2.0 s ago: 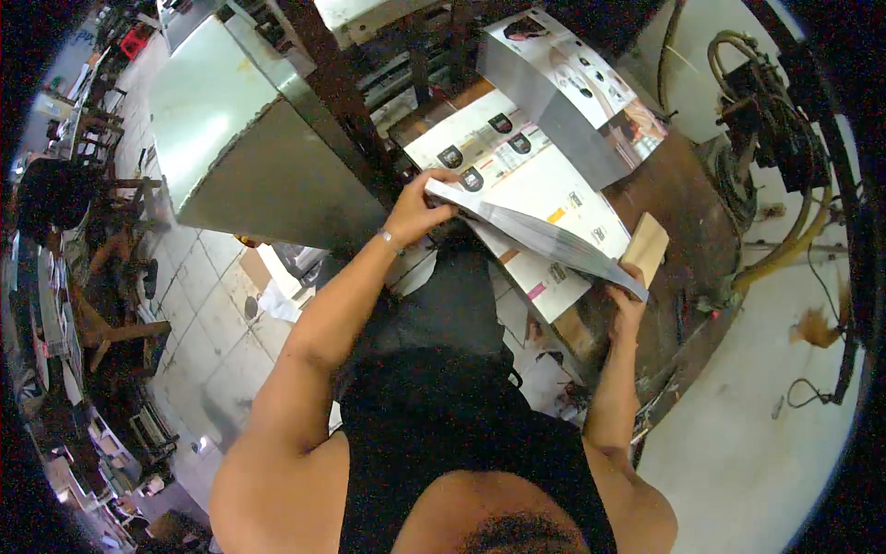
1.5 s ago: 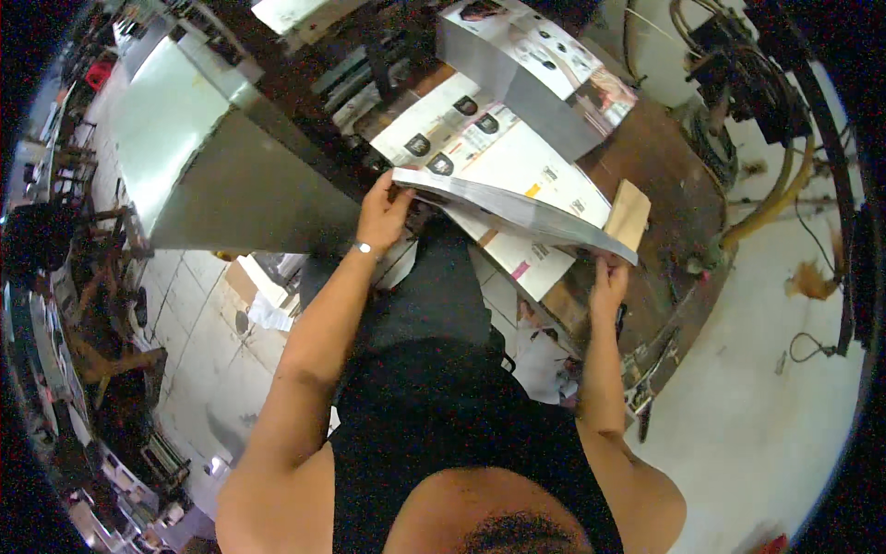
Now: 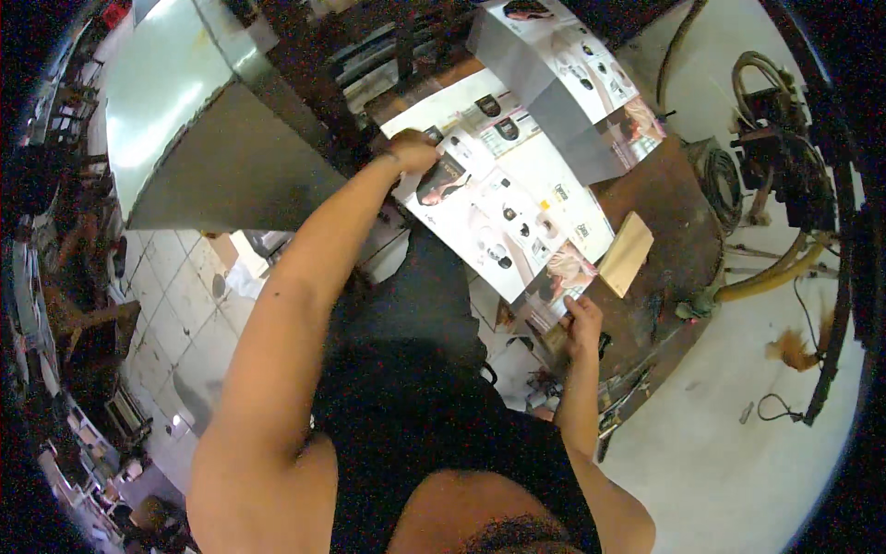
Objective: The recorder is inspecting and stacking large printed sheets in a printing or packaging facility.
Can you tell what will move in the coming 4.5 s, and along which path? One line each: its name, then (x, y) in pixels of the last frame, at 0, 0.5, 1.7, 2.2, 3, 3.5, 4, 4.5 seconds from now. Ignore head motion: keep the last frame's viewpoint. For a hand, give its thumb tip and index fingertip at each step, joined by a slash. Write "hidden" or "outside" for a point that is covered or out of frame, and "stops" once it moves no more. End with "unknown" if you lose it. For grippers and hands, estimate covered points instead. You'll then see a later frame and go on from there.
bundle of printed sheets: (496, 229) (495, 230) (600, 102) (606, 96) stops
light wooden block: (626, 253) (626, 253) (626, 253) (626, 253) (626, 253) (626, 253) (626, 253) (623, 273)
left hand: (439, 154)/(432, 152) (388, 187)/(397, 193) (490, 16)/(496, 23) (518, 32)/(512, 39) (581, 44)/(567, 43) (579, 24)/(581, 31) (575, 14)/(587, 26) (583, 16)/(598, 31)
right hand: (566, 296)/(568, 298) (569, 293)/(569, 294) (685, 205)/(680, 191) (666, 182)/(657, 176) (667, 176)/(659, 173) (665, 178)/(660, 180) (663, 176)/(658, 180) (623, 258)/(642, 258)

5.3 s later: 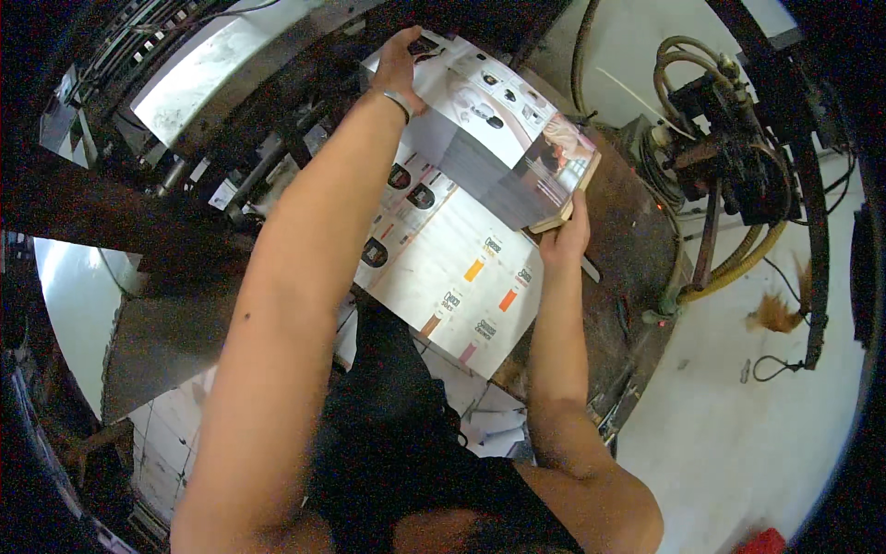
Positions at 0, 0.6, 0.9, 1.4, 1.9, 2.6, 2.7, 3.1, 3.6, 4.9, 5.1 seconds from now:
bundle of printed sheets: hidden hidden (199, 315) (199, 315) (200, 306) (186, 303) (186, 304) (169, 305) (110, 444) (297, 419) (307, 361)
light wooden block: (570, 201) (575, 272) stops
left hand: (425, 24)/(439, 31) (425, 76)/(433, 76) (316, 395)/(323, 359) (231, 366)/(217, 359) (241, 347)/(225, 326) (220, 344)/(220, 327) (220, 343)/(217, 326) (187, 333)/(179, 318) (78, 460)/(59, 449) (212, 405)/(127, 341) (291, 373)/(238, 303)
right hand: (583, 188)/(572, 177) (551, 278)/(578, 266) (390, 293)/(405, 239) (116, 417)/(53, 340) (103, 418)/(51, 303) (107, 420)/(55, 291) (106, 419)/(55, 287) (123, 418)/(62, 316) (107, 397)/(50, 347) (353, 412)/(319, 352) (403, 357)/(353, 300)

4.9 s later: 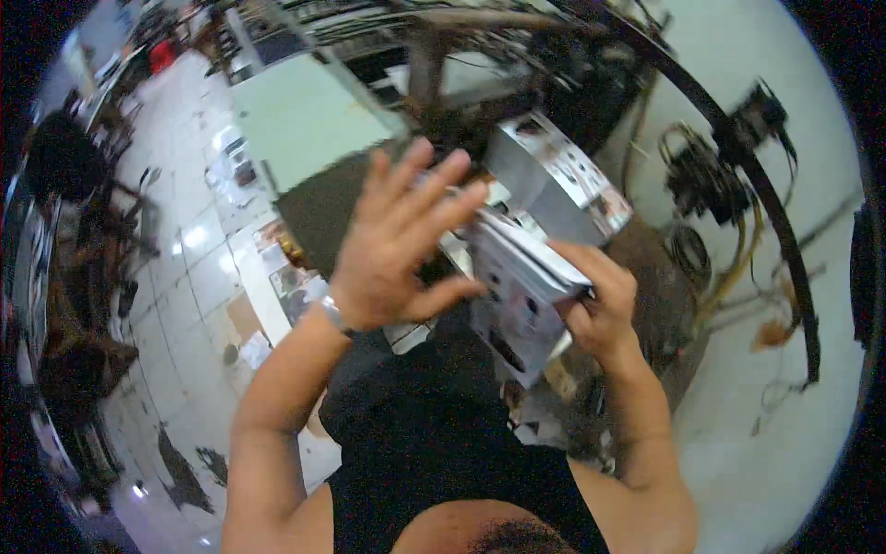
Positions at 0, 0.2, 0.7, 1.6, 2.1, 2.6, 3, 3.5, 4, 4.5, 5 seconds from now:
bundle of printed sheets: (518, 288) (520, 268) (556, 259) (512, 311) (506, 308) (515, 300) (509, 316) (512, 306) (530, 280) (534, 258) (524, 291)
left hand: (464, 267)/(470, 196) (448, 306)/(421, 249) (427, 299)/(450, 298) (435, 286)/(440, 284) (453, 267)/(449, 265) (473, 261)/(468, 262) (441, 281)/(441, 298) (467, 288)/(460, 291) (460, 276)/(461, 243) (476, 239)/(469, 226) (462, 256)/(456, 210)
right hand: (555, 284)/(559, 245) (569, 275)/(563, 238) (646, 276)/(651, 269) (561, 337)/(565, 342) (603, 338)/(569, 335) (580, 335)/(578, 330) (572, 339)/(574, 332) (563, 315)/(568, 316) (585, 336)/(594, 321) (594, 301)/(591, 295) (590, 326)/(603, 295)

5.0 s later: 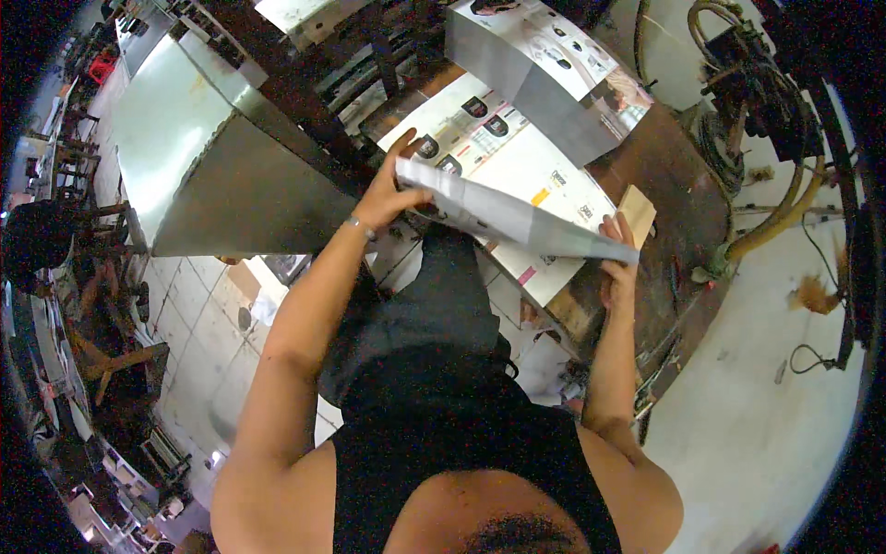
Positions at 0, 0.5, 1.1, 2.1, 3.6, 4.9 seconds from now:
bundle of printed sheets: (515, 222) (516, 209) (517, 195) (507, 219) (513, 222) (516, 218)
left hand: (429, 189)/(413, 129) (453, 175)/(448, 148) (428, 199)/(424, 177) (421, 193)/(424, 166) (413, 190)/(405, 155) (404, 184)/(400, 174)
right hand: (605, 256)/(622, 212) (596, 227)/(600, 204) (603, 259)/(618, 231) (596, 262)/(610, 232) (597, 264)/(625, 242) (594, 265)/(599, 259)

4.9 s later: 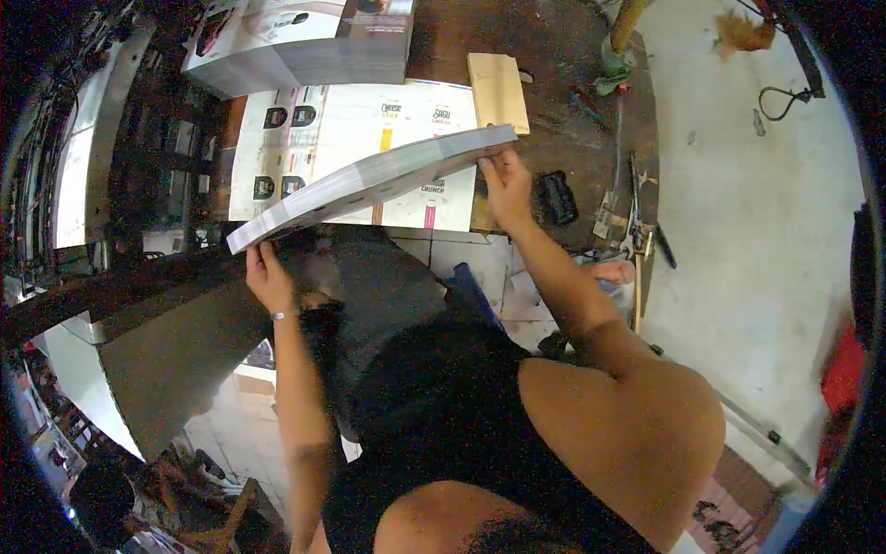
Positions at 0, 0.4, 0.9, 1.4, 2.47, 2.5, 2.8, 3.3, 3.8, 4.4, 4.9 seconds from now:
bundle of printed sheets: (371, 180) (372, 185) (366, 175) (378, 186) (382, 179) (381, 178) (376, 175) (353, 117) (350, 9) outside outside
left hand: (264, 238)/(259, 230) (262, 243)/(258, 233) (263, 237)/(262, 230) (264, 193)/(261, 190) (273, 228)/(290, 225) (275, 227)/(291, 225) (272, 226)/(285, 225) (192, 190)/(205, 174) (180, 64)/(196, 62) (169, 53)/(178, 71) (180, 42)/(184, 51)
right hand: (480, 158)/(482, 148) (484, 155)/(506, 97) (487, 151)/(491, 135) (487, 166)/(485, 153) (487, 165)/(483, 161) (487, 164)/(483, 161) (483, 164)/(482, 166) (523, 102)/(502, 88) (515, 7)/outside outside outside

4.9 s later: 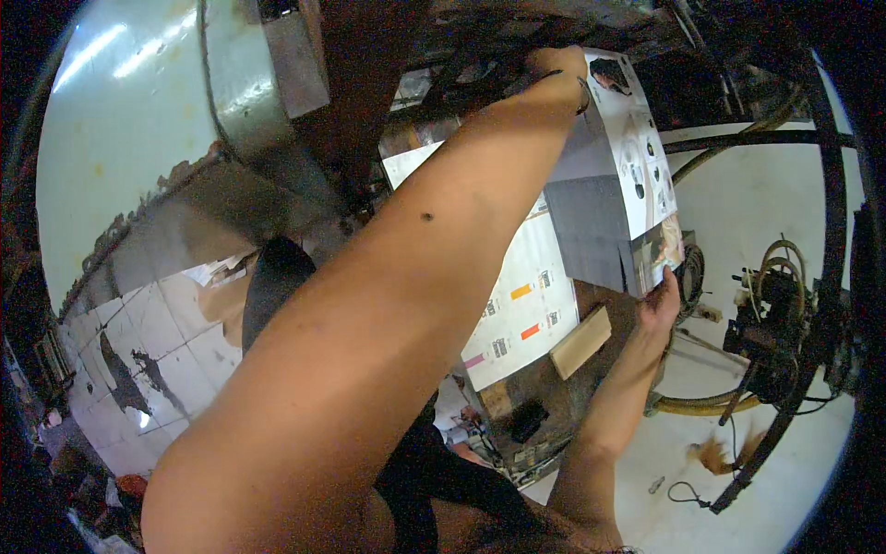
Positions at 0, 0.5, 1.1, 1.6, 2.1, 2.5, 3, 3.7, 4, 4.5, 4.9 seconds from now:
light wooden block: (580, 342) (580, 342) (580, 342) (580, 342) (580, 342) (580, 342) (605, 327) (628, 302) (594, 345) (587, 364) (587, 364)
left hand: (576, 51)/(560, 53) (608, 81)/(577, 69) (628, 90)/(629, 94) (627, 81)/(625, 89) (630, 81)/(631, 89) (620, 79)/(620, 84) (624, 76)/(631, 89) (617, 70)/(621, 85) (628, 84)/(622, 91) (311, 347)/(320, 323) (222, 278)/(214, 268)
right hand: (667, 263)/(661, 250) (666, 261)/(658, 252) (667, 259)/(662, 256) (665, 259)/(658, 260) (666, 260)/(658, 262) (668, 288)/(662, 284) (603, 328)/(617, 326) (618, 304)/(631, 300) (573, 338)/(601, 340) (499, 273)/(535, 228) unknown

